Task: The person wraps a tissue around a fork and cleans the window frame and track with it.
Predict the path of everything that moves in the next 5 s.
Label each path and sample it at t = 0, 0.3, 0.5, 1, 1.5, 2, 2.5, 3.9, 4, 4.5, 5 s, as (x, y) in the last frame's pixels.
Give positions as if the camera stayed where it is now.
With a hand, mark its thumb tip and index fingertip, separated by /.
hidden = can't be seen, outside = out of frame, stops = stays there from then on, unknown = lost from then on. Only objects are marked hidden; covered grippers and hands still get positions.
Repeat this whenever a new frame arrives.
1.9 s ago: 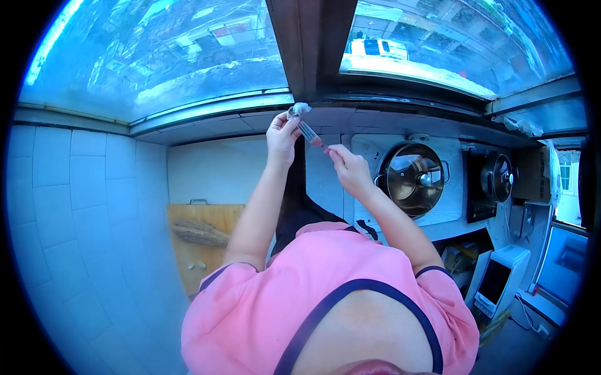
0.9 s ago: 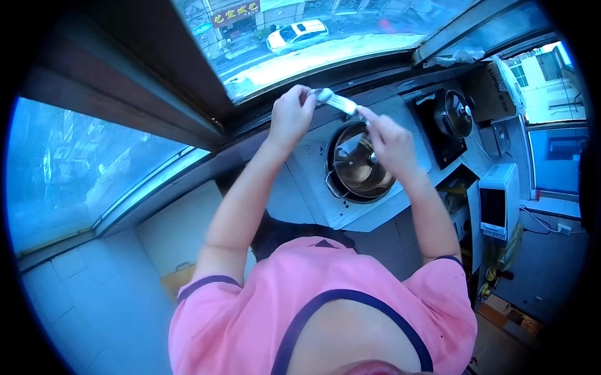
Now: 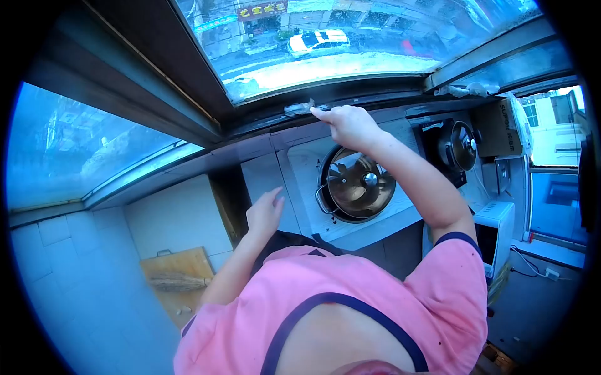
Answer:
metal fork: (316, 109) (331, 104) (324, 107) (286, 121) (260, 124) (268, 122) (258, 126) (244, 128) (255, 125) (248, 128) (246, 125)
crumpled white tissue: (299, 109) (300, 108) (298, 108) (265, 119) (230, 129) (249, 125) (239, 126) (228, 130) stops
left hand: (281, 199)/(280, 188) (286, 205)/(285, 194) (281, 209)/(280, 199) (283, 207)/(282, 197) (254, 214)/(251, 204) (257, 214)/(255, 204) (236, 208)/(235, 200) (250, 210)/(249, 203) (249, 211)/(249, 202) (245, 212)/(245, 204) (245, 214)/(245, 206)
right hand: (335, 122)/(315, 113) (353, 110)/(338, 103) (345, 112)/(328, 106) (312, 129)/(291, 119) (291, 133)/(270, 120) (298, 134)/(271, 120) (285, 136)/(260, 122) (269, 141)/(253, 122) (277, 139)/(261, 121) (270, 142)/(257, 125) (271, 139)/(255, 122)

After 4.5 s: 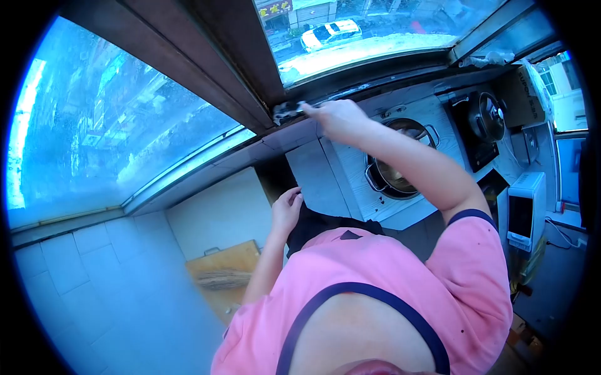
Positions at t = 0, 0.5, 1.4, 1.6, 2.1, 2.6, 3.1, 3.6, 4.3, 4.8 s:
metal fork: (300, 110) (299, 106) (324, 103) (314, 105) (323, 103) (298, 105) (321, 97) (336, 91) (328, 95) (328, 95)
crumpled white tissue: (285, 112) (285, 111) (301, 107) (297, 107) (298, 109) (283, 113) (296, 106) (312, 100) (304, 103) (305, 103)
left hand: (300, 196)/(299, 188) (300, 197)/(299, 191) (311, 192)/(309, 185) (310, 192)/(309, 184) (291, 171)/(288, 161) (297, 193)/(295, 185) (304, 194)/(301, 186) (305, 196)/(303, 190) (300, 197)/(297, 190) (290, 160)/(287, 150)
right hand: (325, 120)/(308, 106) (325, 117)/(306, 103) (348, 117)/(330, 101) (334, 118)/(316, 104) (351, 110)/(328, 103) (327, 108)/(301, 102) (352, 99)/(325, 94) (366, 93)/(343, 88) (356, 100)/(334, 92) (354, 99)/(330, 93)

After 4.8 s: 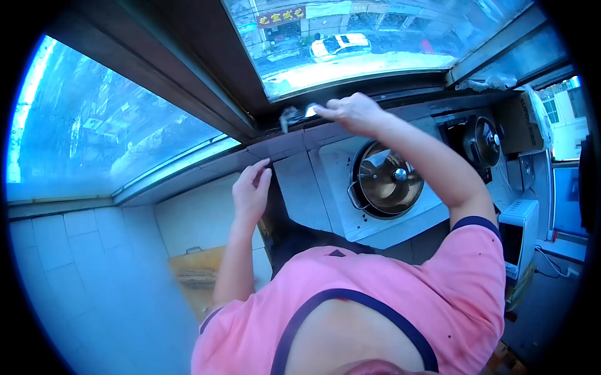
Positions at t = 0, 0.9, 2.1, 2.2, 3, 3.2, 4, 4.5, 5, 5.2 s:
metal fork: (313, 111) (317, 109) (391, 94) (353, 101) (285, 118) (278, 121) (312, 111) (299, 115) (275, 117) (290, 117)
crumpled white tissue: (290, 117) (290, 116) (371, 97) (329, 106) (270, 123) (263, 126) (290, 115) (276, 121) (264, 127) (273, 123)
left hand: (268, 171)/(267, 162) (291, 197)/(289, 189) (313, 204)/(311, 198) (316, 201)/(315, 194) (291, 204)/(290, 196) (287, 206)/(286, 199) (282, 215)/(281, 207) (294, 209)/(294, 201) (282, 212)/(283, 206) (282, 211)/(282, 205)
right hand: (339, 116)/(316, 108) (345, 116)/(324, 106) (412, 103)/(395, 92) (378, 112)/(360, 100) (310, 123)/(287, 115) (306, 126)/(282, 116) (340, 122)/(317, 109) (328, 123)/(306, 111) (305, 125)/(280, 113) (316, 127)/(292, 114)

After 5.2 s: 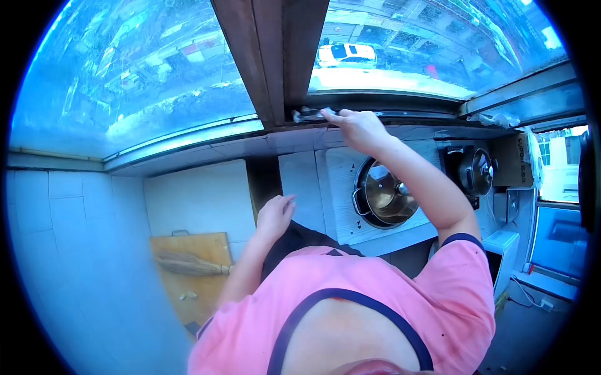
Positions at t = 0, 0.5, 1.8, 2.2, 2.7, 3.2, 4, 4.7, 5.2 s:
metal fork: (323, 113) (327, 113) (316, 120) (310, 119) (308, 120) (307, 115) (331, 111) (314, 110) (336, 111)
crumpled white tissue: (305, 115) (310, 112) (294, 114) (293, 113) (292, 114) (294, 113) (315, 111) (302, 108) (313, 110)
right hand: (347, 128)/(326, 111) (347, 129)/(328, 109) (342, 137)/(323, 116) (334, 134)/(318, 112) (328, 142)/(314, 118) (325, 134)/(313, 113) (355, 124)/(334, 105) (337, 119)/(316, 106) (363, 115)/(339, 107)

